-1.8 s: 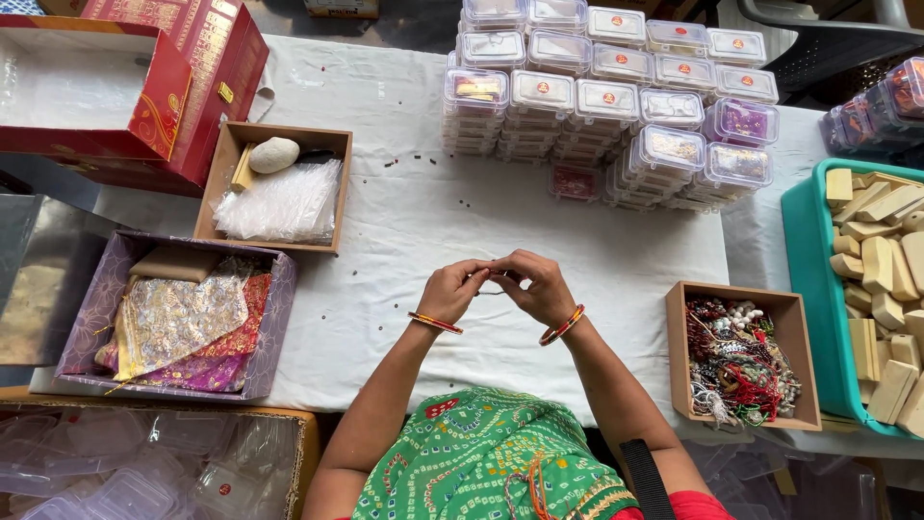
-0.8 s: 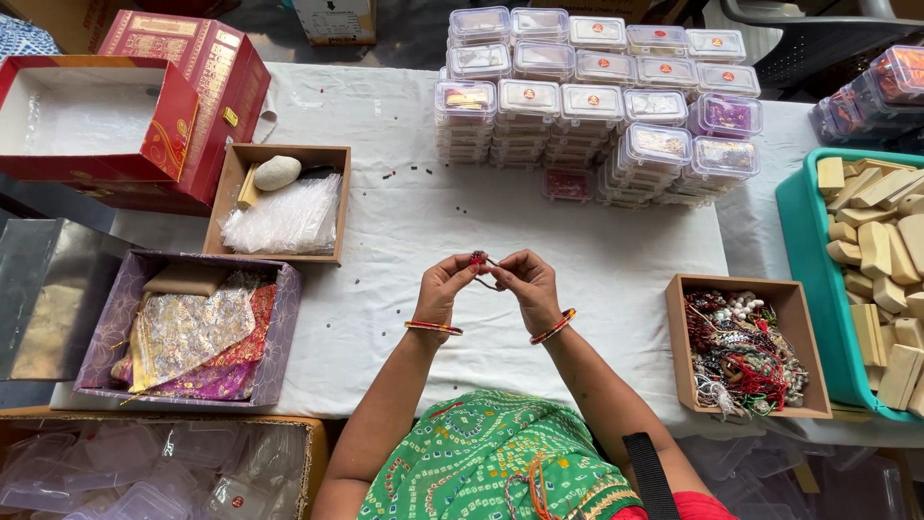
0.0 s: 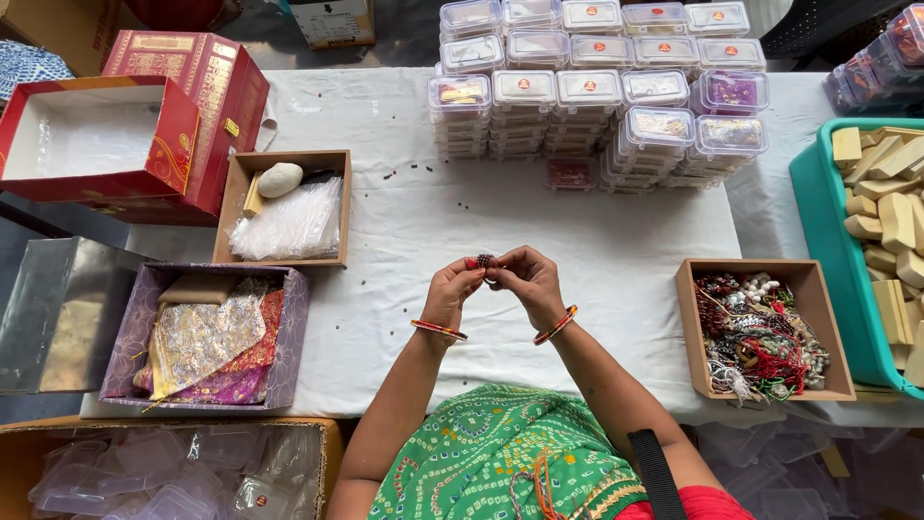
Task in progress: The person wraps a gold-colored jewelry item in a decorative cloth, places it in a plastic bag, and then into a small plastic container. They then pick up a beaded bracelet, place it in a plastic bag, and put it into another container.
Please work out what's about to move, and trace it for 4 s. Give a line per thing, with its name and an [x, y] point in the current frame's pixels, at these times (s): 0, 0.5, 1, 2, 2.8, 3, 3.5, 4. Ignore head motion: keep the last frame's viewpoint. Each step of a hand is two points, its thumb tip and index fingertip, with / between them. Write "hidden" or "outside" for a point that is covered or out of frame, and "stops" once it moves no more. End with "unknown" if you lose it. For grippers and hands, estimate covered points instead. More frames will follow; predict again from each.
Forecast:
dark beaded bracelet: [487, 264] [482, 258] [461, 248] [473, 266] [501, 271] stops
left hand: [481, 272]/[490, 268] [475, 262]/[482, 251] [452, 247]/[458, 242] [470, 267]/[464, 255] [307, 241]/[291, 231] [294, 229]/[288, 229] [278, 240]/[268, 214] [299, 221]/[280, 221]
right hand: [498, 269]/[499, 263] [489, 272]/[500, 257] [471, 261]/[478, 255] [482, 265]/[480, 257] [506, 269]/[507, 261] stops

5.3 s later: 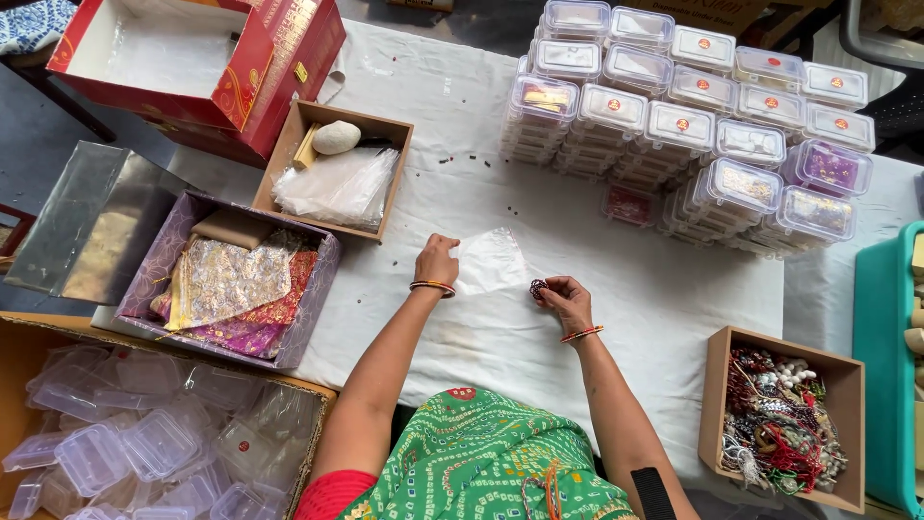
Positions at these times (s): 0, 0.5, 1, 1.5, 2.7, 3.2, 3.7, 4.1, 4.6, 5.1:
dark beaded bracelet: [537, 289] [519, 307] [520, 316] [514, 322] [516, 325] [510, 305] [516, 328] [513, 321] [477, 315] [483, 316]
clear plastic zip bag: [488, 261] [493, 269] [506, 277] [496, 275] [506, 301] [516, 299] [518, 312] [519, 301] [517, 285] [520, 290]
left hand: [449, 254]/[455, 243] [476, 273]/[478, 267] [500, 299]/[505, 284] [494, 305]/[491, 296] [491, 283]/[491, 282] [500, 304]/[519, 292] [520, 298]/[519, 279] [519, 301]/[514, 268] [484, 299]/[487, 285] [487, 303]/[490, 285]
right hand: [543, 288]/[546, 280] [521, 308]/[518, 286] [522, 319]/[516, 310] [516, 325]/[510, 310] [515, 324]/[510, 315] [517, 309]/[513, 307] [515, 314]/[519, 309] [523, 308]/[538, 277] [551, 295]/[564, 258] [556, 302]/[556, 287]

